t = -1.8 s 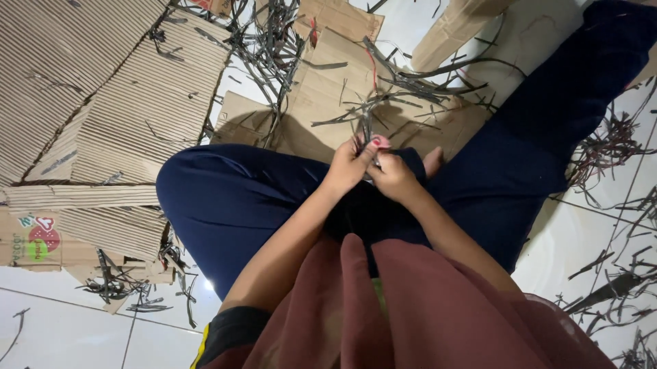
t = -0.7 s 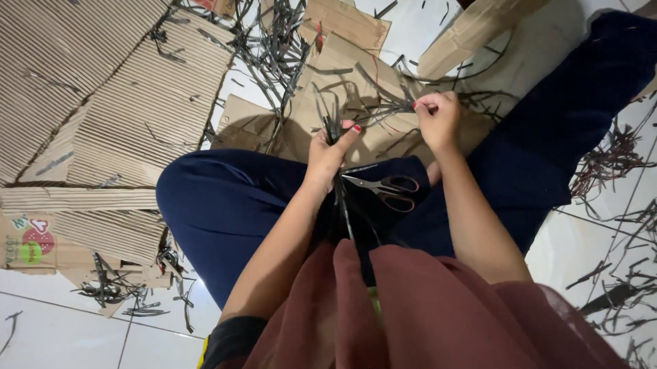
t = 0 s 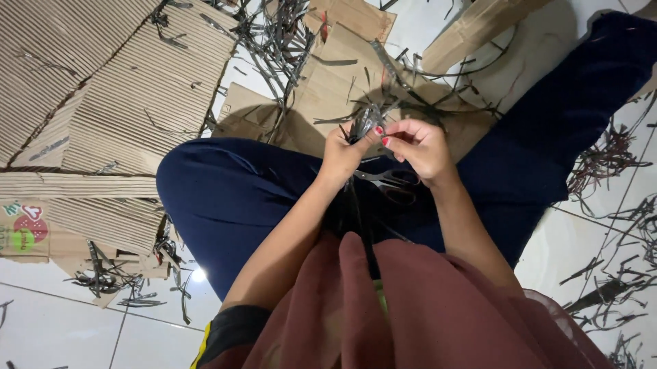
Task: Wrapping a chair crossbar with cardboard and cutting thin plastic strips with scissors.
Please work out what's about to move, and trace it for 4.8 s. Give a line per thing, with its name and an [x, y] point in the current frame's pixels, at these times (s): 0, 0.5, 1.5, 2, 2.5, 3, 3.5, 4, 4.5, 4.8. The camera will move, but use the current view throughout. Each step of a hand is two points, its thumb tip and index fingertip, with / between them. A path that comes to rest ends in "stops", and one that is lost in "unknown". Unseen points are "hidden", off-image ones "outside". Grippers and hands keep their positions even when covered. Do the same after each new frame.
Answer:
bundle of thin black plastic strips: [359, 127] [366, 129] [370, 132] [370, 131] [370, 130] [373, 130] stops
tapered black plastic strip: [376, 115] [385, 112] [393, 109] [397, 117] [394, 114] [396, 113] [396, 112] [394, 115] [399, 120] [404, 121]
left hand: [381, 130]/[376, 130] [393, 134]/[380, 141] [392, 133]/[380, 144] [391, 137]/[382, 145] [391, 135]/[383, 142] [386, 139]/[379, 145] [382, 141]/[380, 138] [386, 140]/[378, 148] [388, 145]/[379, 152] [390, 144]/[383, 153]
right hand: [387, 142]/[387, 131] [391, 142]/[392, 138] [391, 145]/[396, 140] [388, 145]/[398, 141] [394, 146]/[396, 141] [395, 137]/[397, 132] [392, 138]/[394, 135] [392, 142]/[393, 131] [395, 143]/[395, 140] [395, 143]/[395, 141]

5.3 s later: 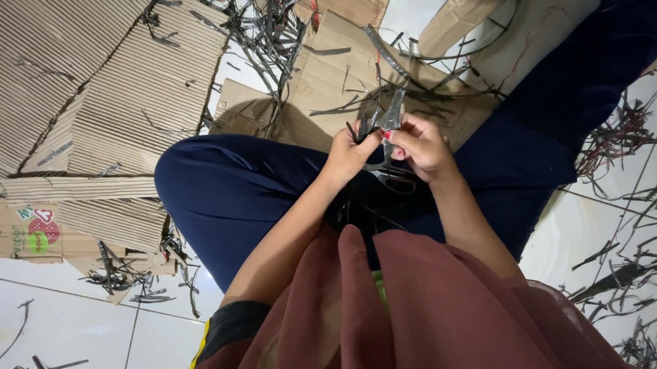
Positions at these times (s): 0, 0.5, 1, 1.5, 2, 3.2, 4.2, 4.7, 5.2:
bundle of thin black plastic strips: [366, 123] [367, 119] [367, 122] [367, 126] [366, 121] [275, 110] [355, 118] [342, 120] [339, 119]
left hand: [382, 132]/[373, 142] [380, 125]/[370, 139] [379, 127]/[372, 139] [382, 140]/[371, 144] [378, 130]/[368, 143] [272, 83]/[277, 99] [377, 124]/[367, 121] [353, 107]/[357, 115] [355, 108]/[352, 112]
right hand: [386, 135]/[388, 130] [389, 137]/[395, 128] [390, 134]/[394, 128] [390, 140]/[392, 131] [396, 134]/[397, 134] [490, 110]/[483, 112] [380, 124]/[378, 124] [407, 108]/[402, 114] [406, 141]/[424, 145]

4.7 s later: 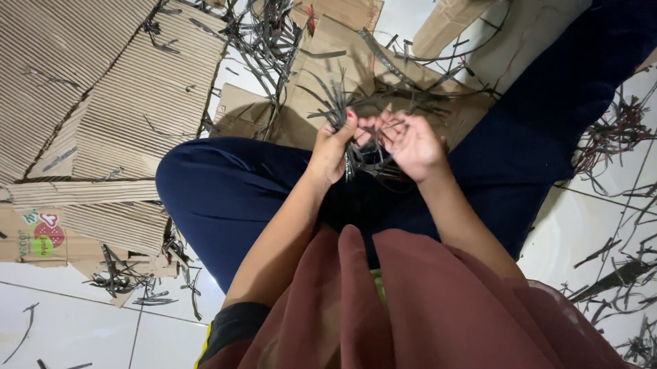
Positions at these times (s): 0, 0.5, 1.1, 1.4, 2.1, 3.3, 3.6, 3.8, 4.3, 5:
bundle of thin black plastic strips: [341, 123] [338, 123] [346, 121] [344, 123] [341, 123] [366, 125] [364, 123] [349, 126] [309, 113] [326, 114]
left hand: [352, 110]/[356, 118] [354, 111]/[351, 115] [367, 120]/[360, 120] [363, 129]/[358, 127] [363, 125]/[358, 122] [376, 137]/[367, 138] [374, 131]/[374, 136] [357, 110]/[360, 122] [318, 93]/[325, 107] [328, 125]/[320, 111]
right hand: [406, 110]/[400, 116] [405, 142]/[423, 147] [463, 97]/[448, 103] [489, 85]/[489, 111] [392, 127]/[398, 123] [377, 139]/[384, 140] [386, 125]/[392, 132] [408, 110]/[410, 124] [409, 157]/[429, 150] [533, 156]/[508, 165]

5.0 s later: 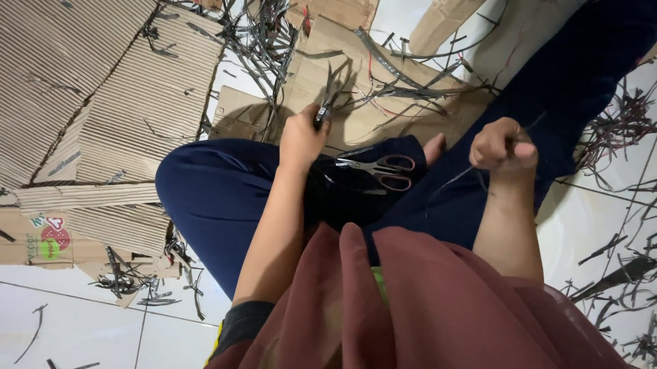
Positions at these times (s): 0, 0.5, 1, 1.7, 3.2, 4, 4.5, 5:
bundle of thin black plastic strips: [322, 113] [355, 122] [358, 123] [367, 127] [341, 123] [301, 102] [340, 116] [315, 115]
left hand: [324, 124]/[317, 110] [366, 136]/[359, 138] [366, 133]/[358, 143] [370, 142]/[357, 144] [343, 110]/[356, 118] [302, 114]/[294, 94] [345, 106]/[360, 126] [319, 107]/[337, 116]
right hand: [531, 150]/[506, 160] [373, 142]/[380, 129] [372, 138]/[378, 131] [376, 144]/[381, 145] [405, 110]/[410, 119] [503, 109]/[506, 104] [391, 115]/[382, 122] [367, 118]/[365, 121]

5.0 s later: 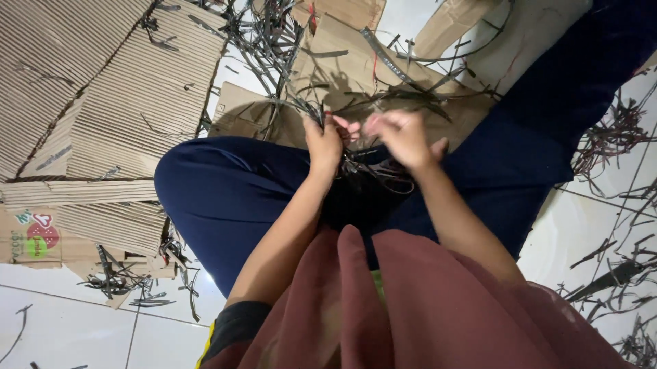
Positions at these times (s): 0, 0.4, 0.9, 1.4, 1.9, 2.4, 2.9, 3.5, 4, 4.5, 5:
bundle of thin black plastic strips: [319, 119] [330, 119] [347, 122] [343, 114] [347, 124] [366, 122] [371, 122] [313, 129] [325, 124] [348, 129] [348, 126]
long wide black plastic strip: [387, 60] [389, 67] [366, 84] [384, 89] [377, 88] [401, 83] [390, 92] hidden hidden hidden hidden
narrow black plastic strip: hidden hidden hidden hidden hidden hidden hidden [411, 103] [416, 104] [406, 89] [400, 88]
left hand: [323, 111]/[341, 121] [344, 113]/[355, 119] [378, 123]/[370, 119] [360, 125]/[366, 118] [383, 124]/[377, 114] [378, 138]/[371, 139] [380, 137]/[374, 140] [316, 102]/[323, 117] [341, 110]/[346, 115] [380, 131]/[378, 137] [377, 121]/[385, 127]
right hand: [371, 123]/[368, 126] [411, 95]/[414, 91] [382, 132]/[384, 127] [400, 124]/[403, 119] [391, 133]/[392, 125] [384, 143]/[385, 136] [387, 136]/[388, 129] [440, 111]/[441, 107] [440, 114]/[439, 108] [378, 130]/[378, 126] [402, 118]/[401, 115]

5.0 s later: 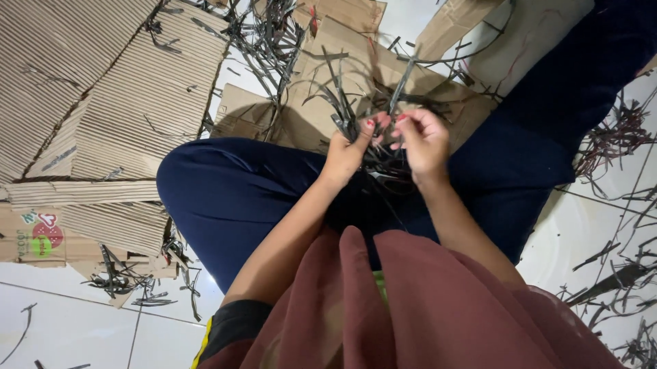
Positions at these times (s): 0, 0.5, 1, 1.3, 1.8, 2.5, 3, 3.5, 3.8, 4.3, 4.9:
bundle of thin black plastic strips: [349, 125] [352, 126] [345, 122] [351, 120] [352, 126] [354, 122] [358, 122] [329, 115] [340, 124] [312, 117] [330, 123]
narrow black plastic strip: [400, 88] [414, 102] [382, 133] [383, 127] [380, 108] [375, 88] [372, 93] hidden hidden hidden hidden
left hand: [377, 121]/[385, 127] [376, 121]/[386, 120] [371, 121]/[379, 116] [378, 128]/[369, 124] [379, 131]/[375, 126] [380, 136]/[362, 123] [382, 138]/[366, 124] [359, 121]/[352, 118] [365, 125]/[359, 118] [330, 105]/[319, 105] [335, 105]/[354, 99]
right hand: [402, 118]/[402, 115] [400, 118]/[401, 116] [392, 131]/[401, 140] [385, 131]/[389, 124] [384, 138]/[386, 132] [388, 143]/[389, 138] [393, 144]/[391, 139] [401, 138]/[399, 131] [415, 117]/[415, 118] [482, 113]/[484, 116] [417, 114]/[412, 108]

